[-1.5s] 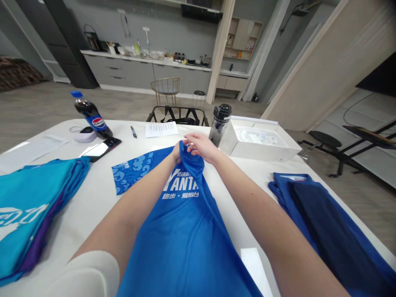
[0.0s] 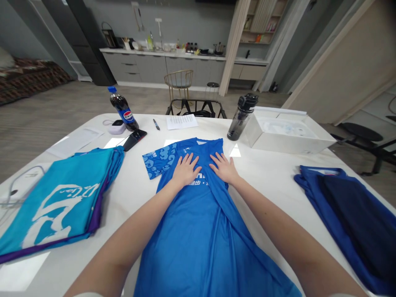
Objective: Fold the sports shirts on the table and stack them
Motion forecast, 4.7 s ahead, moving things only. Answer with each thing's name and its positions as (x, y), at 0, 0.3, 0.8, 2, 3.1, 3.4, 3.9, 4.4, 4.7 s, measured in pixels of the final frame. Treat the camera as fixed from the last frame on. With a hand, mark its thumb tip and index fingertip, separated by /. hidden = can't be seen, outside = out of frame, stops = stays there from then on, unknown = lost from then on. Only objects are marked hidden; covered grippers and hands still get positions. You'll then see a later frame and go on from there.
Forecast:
blue sports shirt with patterned sleeves: (199, 210) (198, 220) (199, 230) (197, 251) (194, 250) (195, 243) (194, 232) (196, 211) (195, 208)
left hand: (201, 167)/(199, 157) (201, 168)/(199, 158) (209, 185)/(213, 179) outside/(236, 292) outside/(223, 288) outside/(212, 272) (193, 168)/(190, 162) (186, 154)/(183, 154) (183, 149)/(181, 148)
right hand: (211, 163)/(211, 154) (220, 176)/(218, 167) (235, 244)/(234, 213) outside outside outside/(236, 289) (229, 194)/(227, 191) (217, 144)/(217, 141) (218, 141)/(218, 142)

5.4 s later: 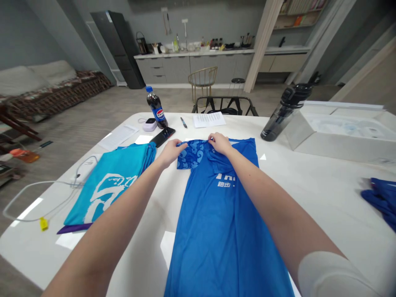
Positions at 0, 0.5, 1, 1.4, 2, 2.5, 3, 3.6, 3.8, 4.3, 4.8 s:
blue sports shirt with patterned sleeves: (223, 210) (227, 216) (226, 215) (226, 212) (226, 223) (226, 223) (230, 216) (230, 220) (232, 220) (237, 221) (239, 225)
left hand: (189, 144)/(185, 148) (236, 144)/(239, 142) (229, 143)/(229, 143) (221, 135)/(220, 134) (235, 185)/(230, 170) (225, 200)/(220, 183) (206, 240)/(201, 221) (176, 290)/(177, 278) outside/(174, 287) outside outside
right hand: (210, 141)/(209, 141) (257, 145)/(255, 150) (258, 166)/(258, 167) (253, 151)/(251, 150) (243, 187)/(242, 175) (243, 188)/(244, 174) (231, 228)/(226, 219) (210, 232)/(204, 220) (213, 229)/(207, 222) (244, 253)/(236, 244) (252, 277)/(241, 263)

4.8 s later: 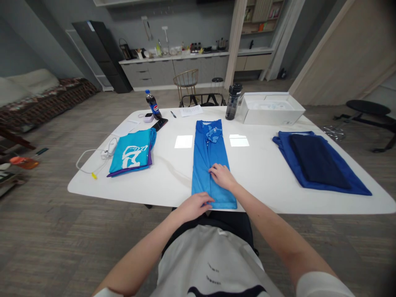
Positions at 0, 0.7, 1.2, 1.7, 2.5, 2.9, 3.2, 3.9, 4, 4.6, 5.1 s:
blue sports shirt with patterned sleeves: (210, 163) (211, 165) (212, 167) (213, 159) (211, 146) (211, 139) stops
left hand: (209, 203)/(214, 202) (192, 200)/(203, 201) (195, 203)/(201, 203) (200, 173)/(204, 175) (203, 126)/(203, 127) (202, 118)/(201, 118) (197, 120)/(196, 116) (208, 133)/(208, 129) (208, 135)/(210, 133) (207, 150)/(203, 142) (196, 152)/(196, 150)
right hand: (212, 173)/(208, 172) (220, 197)/(213, 195) (236, 198)/(231, 201) (234, 173)/(231, 176) (221, 129)/(222, 132) (220, 117)/(220, 118) (220, 118)/(221, 115) (212, 130)/(214, 127) (211, 133)/(212, 129) (217, 148)/(221, 142) (225, 152)/(225, 150)

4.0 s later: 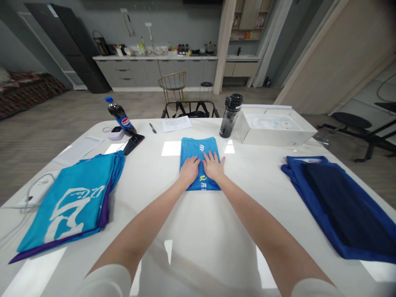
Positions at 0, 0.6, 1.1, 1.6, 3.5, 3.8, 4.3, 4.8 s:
blue sports shirt with patterned sleeves: (202, 163) (202, 163) (200, 165) (200, 181) (203, 206) (202, 212) (210, 226) outside
left hand: (198, 162)/(201, 157) (199, 188)/(193, 174) (181, 192)/(182, 186) (179, 217)/(180, 212) (186, 174)/(182, 168) (189, 180)/(190, 177) (206, 179)/(203, 179) (308, 225)/(291, 222)
right hand: (203, 159)/(204, 152) (212, 184)/(217, 173) (224, 192)/(223, 187) (228, 213)/(224, 204) (216, 171)/(220, 171) (218, 178)/(220, 176) (238, 187)/(237, 187) (366, 269)/(352, 267)

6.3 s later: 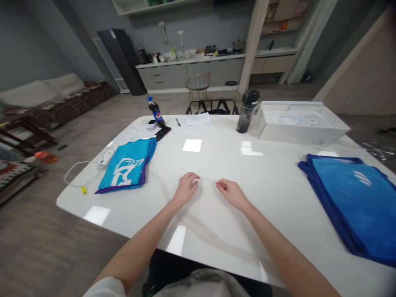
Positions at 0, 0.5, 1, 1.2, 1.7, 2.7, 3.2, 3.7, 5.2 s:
turquoise sports shirt with white print: (128, 163) (125, 165) (125, 167) (123, 166) (174, 160) (217, 189) (216, 193) (207, 187) (200, 178)
left hand: (195, 182)/(200, 179) (125, 160)/(123, 157) (122, 162)/(124, 164) (125, 163)/(127, 164) (213, 162)/(214, 163) (229, 169)/(227, 160) (234, 172)/(232, 172) (189, 151)/(193, 154) (180, 161)/(181, 155)
right hand: (217, 185)/(215, 187) (140, 166)/(140, 165) (134, 164)/(136, 164) (140, 165)/(141, 166) (204, 173)/(206, 177) (223, 214)/(225, 202) (216, 231)/(216, 226) (223, 202)/(223, 201) (182, 155)/(190, 157)

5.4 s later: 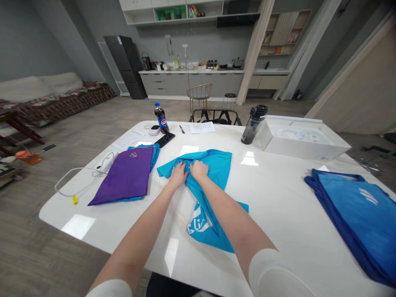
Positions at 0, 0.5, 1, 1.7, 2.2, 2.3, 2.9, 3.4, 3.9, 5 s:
turquoise sports shirt with white print: (207, 190) (219, 188) (220, 187) (224, 173) (224, 172) (225, 171) (227, 170) (220, 183) (218, 193) (225, 208)
left hand: (188, 172)/(186, 164) (189, 176)/(181, 159) (202, 166)/(199, 157) (201, 149)/(196, 144) (208, 161)/(205, 154) (208, 161)/(205, 154) (211, 171)/(216, 165) (198, 223)/(211, 224) (176, 236)/(189, 236) (208, 221)/(206, 203)
right hand: (192, 164)/(195, 166) (283, 172)/(284, 177) (241, 169)/(244, 163) (243, 159)/(247, 153) (249, 157)/(250, 155) (246, 162)/(247, 162) (245, 194)/(246, 193) (230, 226)/(226, 220) (248, 247)/(250, 245) (254, 239)/(253, 220)

